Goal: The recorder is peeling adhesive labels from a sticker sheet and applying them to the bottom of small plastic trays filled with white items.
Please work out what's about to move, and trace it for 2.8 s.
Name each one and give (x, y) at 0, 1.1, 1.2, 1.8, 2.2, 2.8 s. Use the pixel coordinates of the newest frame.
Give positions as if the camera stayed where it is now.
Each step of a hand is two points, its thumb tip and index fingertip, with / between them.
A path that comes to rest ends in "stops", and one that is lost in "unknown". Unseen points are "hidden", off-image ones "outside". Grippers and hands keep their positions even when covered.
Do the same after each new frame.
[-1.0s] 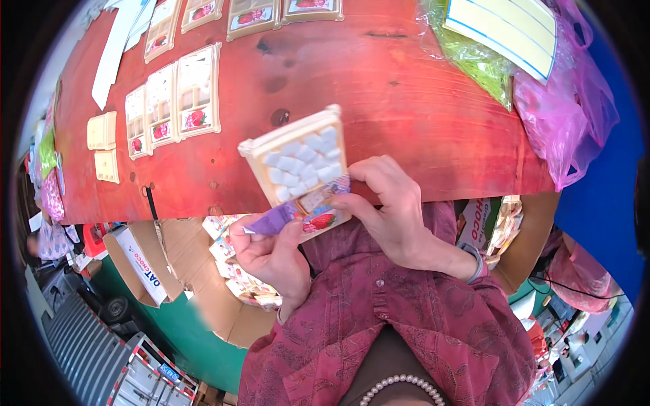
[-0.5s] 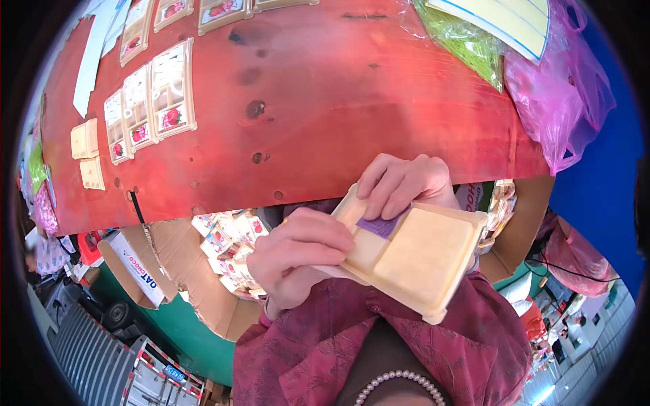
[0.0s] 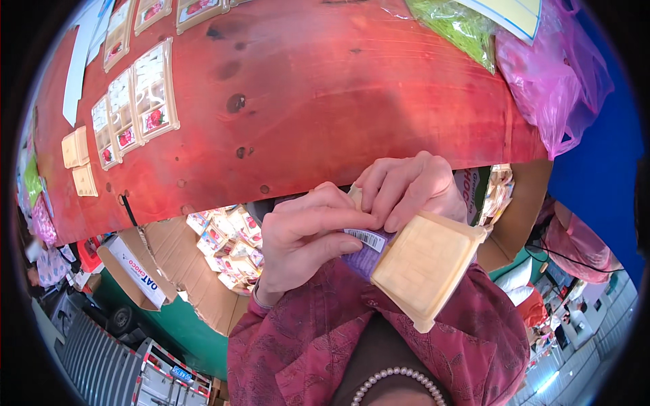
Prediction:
beige plastic tray of white candies: (411, 258) (405, 243) (405, 243) (399, 240) (394, 259) (389, 243)
purple adhesive label with barcode: (366, 250) (375, 230) (375, 230) (372, 227) (366, 244) (366, 230)
left hand: (363, 252)/(365, 221) (368, 220)/(368, 189) (368, 221)/(370, 190) (373, 215)/(371, 189) (370, 220)/(373, 203) (359, 243)/(364, 208)
right hand: (402, 228)/(391, 231) (394, 224)/(386, 201) (395, 225)/(387, 202) (393, 229)/(386, 205) (386, 238)/(381, 219) (374, 223)/(373, 200)

